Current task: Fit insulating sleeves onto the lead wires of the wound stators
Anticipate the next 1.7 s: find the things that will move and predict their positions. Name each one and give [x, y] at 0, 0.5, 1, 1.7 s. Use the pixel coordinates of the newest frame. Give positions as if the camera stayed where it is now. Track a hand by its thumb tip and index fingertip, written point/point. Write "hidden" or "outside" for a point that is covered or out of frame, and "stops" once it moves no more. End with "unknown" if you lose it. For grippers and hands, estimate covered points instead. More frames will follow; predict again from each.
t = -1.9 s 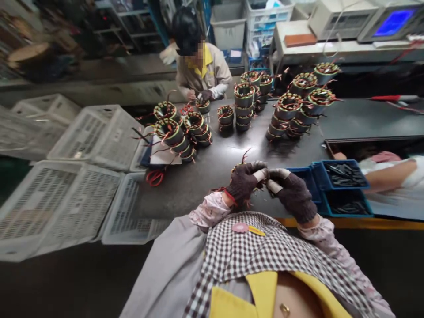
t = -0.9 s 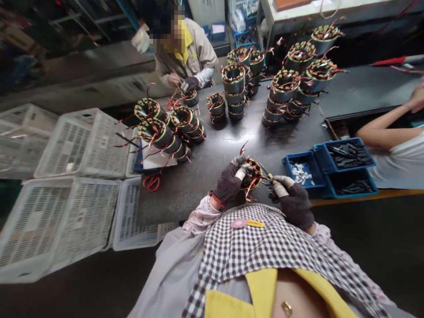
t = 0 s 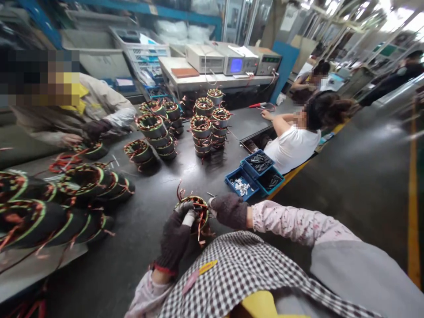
right hand: [212, 213]/[212, 213] [219, 214]/[215, 212] [220, 215]/[223, 214] [211, 218]/[209, 219]

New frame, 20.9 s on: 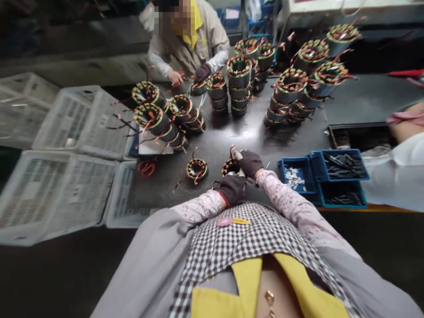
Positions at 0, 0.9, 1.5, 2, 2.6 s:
wound stator with red leads: [233, 171] [233, 177] [234, 174] [237, 178] [238, 180]
yellow-handled pick tool: [266, 168] [257, 179] [261, 175] [261, 173] [262, 172]
left hand: [247, 187]/[241, 179] [206, 176]/[200, 165] [229, 187]/[231, 178] unknown
right hand: [235, 157]/[235, 159] [261, 182]/[261, 182] [236, 171]/[234, 166] [241, 174]/[239, 177] [240, 175]/[240, 177]

